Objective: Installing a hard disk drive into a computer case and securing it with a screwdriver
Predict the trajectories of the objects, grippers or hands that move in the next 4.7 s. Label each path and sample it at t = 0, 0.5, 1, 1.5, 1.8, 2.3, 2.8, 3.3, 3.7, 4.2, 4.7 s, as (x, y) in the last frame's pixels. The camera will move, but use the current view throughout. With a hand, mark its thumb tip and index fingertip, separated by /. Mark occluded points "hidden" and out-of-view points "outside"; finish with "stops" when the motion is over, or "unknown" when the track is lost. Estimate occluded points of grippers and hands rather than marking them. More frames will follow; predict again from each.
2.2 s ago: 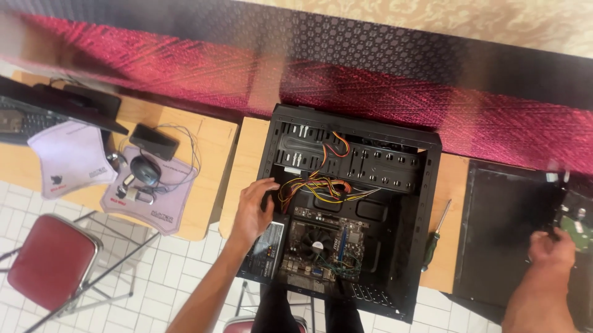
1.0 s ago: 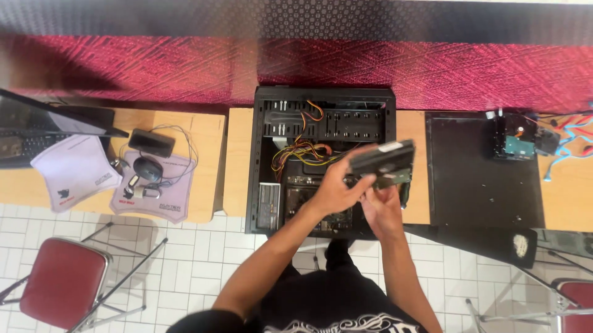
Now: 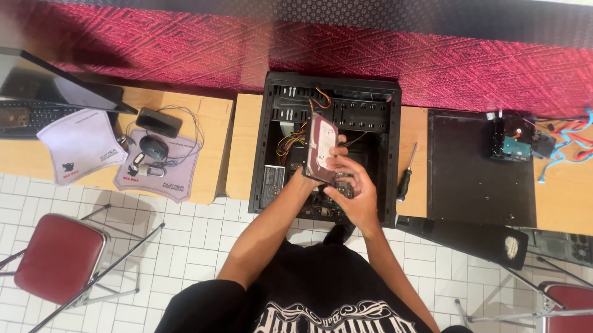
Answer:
hard disk drive with white label: (322, 149) (345, 160) (343, 166) (338, 158) (342, 158) (345, 164) (337, 162) (351, 179) (370, 186) stops
left hand: (313, 129)/(346, 135) (339, 139)/(338, 141) (325, 133)/(340, 149) (315, 125)/(336, 137) (313, 123)/(338, 133) (337, 132)/(339, 144) (332, 138)/(326, 140) (366, 160)/(349, 159) (348, 169)/(345, 142) (344, 166)/(344, 152) (356, 159)/(354, 151)
right hand: (322, 189)/(342, 157) (365, 162)/(370, 146) (341, 173)/(332, 178) (343, 180)/(356, 158) (358, 171)/(364, 157) (345, 186)/(342, 176) (353, 179)/(353, 167) (345, 191)/(359, 175) (362, 191)/(380, 184) stops

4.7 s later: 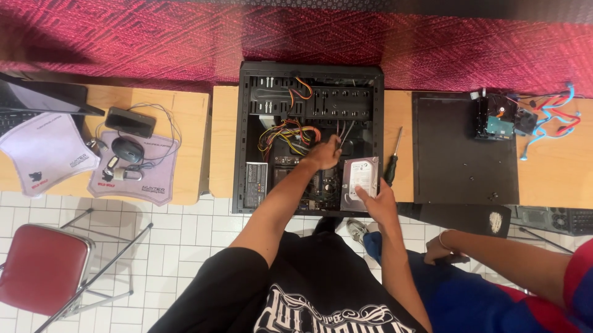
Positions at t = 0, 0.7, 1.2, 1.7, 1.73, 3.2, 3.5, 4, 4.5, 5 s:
hard disk drive with white label: (359, 181) (342, 155) (330, 144) (332, 140) (332, 140) (331, 134) (328, 132) (324, 136) stops
bundle of yellow, red and black power cables: (288, 136) (288, 136) (288, 136) (285, 132) (286, 132) (286, 125) (282, 126) (293, 121) (299, 125) (296, 126)
left hand: (342, 152)/(339, 144) (330, 171)/(328, 157) (326, 171)/(323, 158) (323, 159)/(320, 143) (323, 158)/(321, 139) (319, 123)/(315, 121) (312, 123)/(311, 122) (284, 115)/(285, 116) (293, 104)/(287, 103) (295, 108)/(288, 106)
right hand: (352, 188)/(368, 178) (344, 164)/(348, 144) (331, 152)/(335, 143) (333, 148)/(338, 139) (333, 148)/(338, 138) (325, 135)/(330, 124) (322, 135)/(327, 123) (320, 143)/(327, 133) (322, 148)/(326, 137) (319, 144)/(324, 132)

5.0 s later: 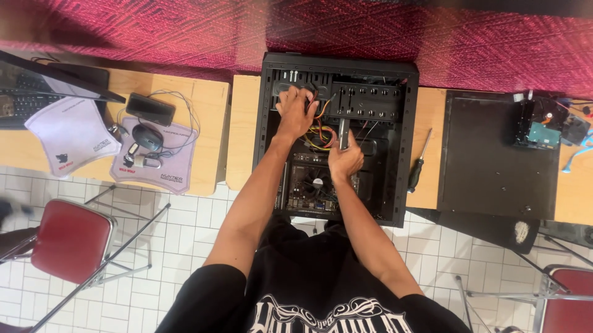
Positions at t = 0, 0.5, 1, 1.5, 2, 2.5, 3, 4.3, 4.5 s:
right hand: (339, 142)/(346, 130) (340, 133)/(346, 123) (339, 129)/(343, 126) (338, 130)/(348, 125) (340, 132)/(343, 127) (337, 134)/(342, 125) (337, 152)/(343, 140) (330, 143)/(341, 131) (333, 143)/(342, 131)

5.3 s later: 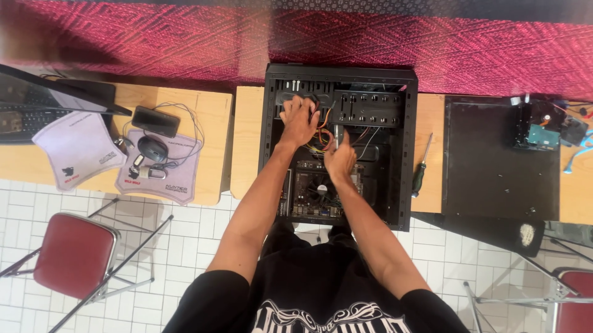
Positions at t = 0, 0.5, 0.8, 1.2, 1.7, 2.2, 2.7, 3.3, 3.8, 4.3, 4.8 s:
black case side panel: (501, 157) (501, 157) (501, 157) (501, 157) (501, 157) (501, 157) (501, 157) (502, 159) (499, 159) (482, 158) (467, 165)
right hand: (334, 144)/(340, 132) (334, 132)/(340, 131) (336, 129)/(340, 131) (332, 132)/(344, 129) (426, 152)/(412, 147) (438, 201)/(449, 198) (441, 187)/(459, 174) (434, 178)/(441, 166) (433, 179)/(443, 159) (421, 183)/(425, 159) (442, 178)/(436, 172)

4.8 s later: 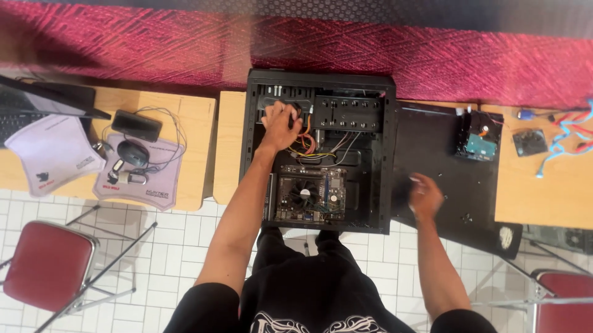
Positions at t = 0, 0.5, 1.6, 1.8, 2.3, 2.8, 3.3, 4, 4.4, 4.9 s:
screwdriver with black and green handle: hidden hidden hidden hidden hidden hidden hidden hidden (414, 185) (356, 215)
black case side panel: (443, 168) (439, 166) (430, 170) stops
bundle of yellow, red and black power cables: (303, 142) (303, 142) (306, 142) (304, 142) (302, 140) (284, 145) stops
small metal screw: hidden (444, 198) (442, 199) (442, 201) (448, 199) (353, 175) (341, 198) (308, 193) (306, 181) (319, 180)
left hand: (301, 121)/(293, 120) (301, 120)/(295, 118) (305, 124)/(297, 115) (305, 123)/(295, 115) (301, 119)/(295, 114) (338, 170)/(341, 162) (341, 198)/(339, 193) (304, 192)/(305, 188) (304, 185)/(302, 177) (318, 188)/(317, 178)
right hand: (420, 182)/(415, 176) (453, 212)/(479, 208) (440, 204)/(444, 200) (443, 205)/(444, 201) (447, 199)/(447, 197) (359, 177)/(369, 170) (348, 198)/(353, 195) (389, 163)/(388, 156) (414, 185)/(412, 166) (361, 228)/(351, 206)

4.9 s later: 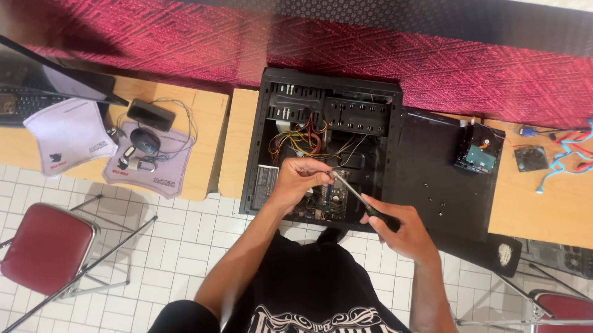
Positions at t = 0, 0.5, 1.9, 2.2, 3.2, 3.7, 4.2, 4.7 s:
screwdriver with black and green handle: (368, 203) (365, 214) (362, 198) (387, 175) (371, 121) (363, 118) (339, 102) (352, 96)
small metal screw: (332, 172) (327, 183) (346, 155) (377, 128) (333, 123) (333, 123) hidden hidden
left hand: (332, 177)/(331, 168) (330, 189)/(327, 177) (346, 167)/(343, 156) (357, 149)/(352, 139) (336, 149)/(331, 134) stops
right hand: (371, 219)/(362, 196) (371, 232)/(359, 207) (374, 205)/(364, 196) (392, 184)/(389, 174) (370, 129)/(371, 121) (365, 123)/(365, 115) (347, 116)/(339, 101) (343, 101)/(342, 97)

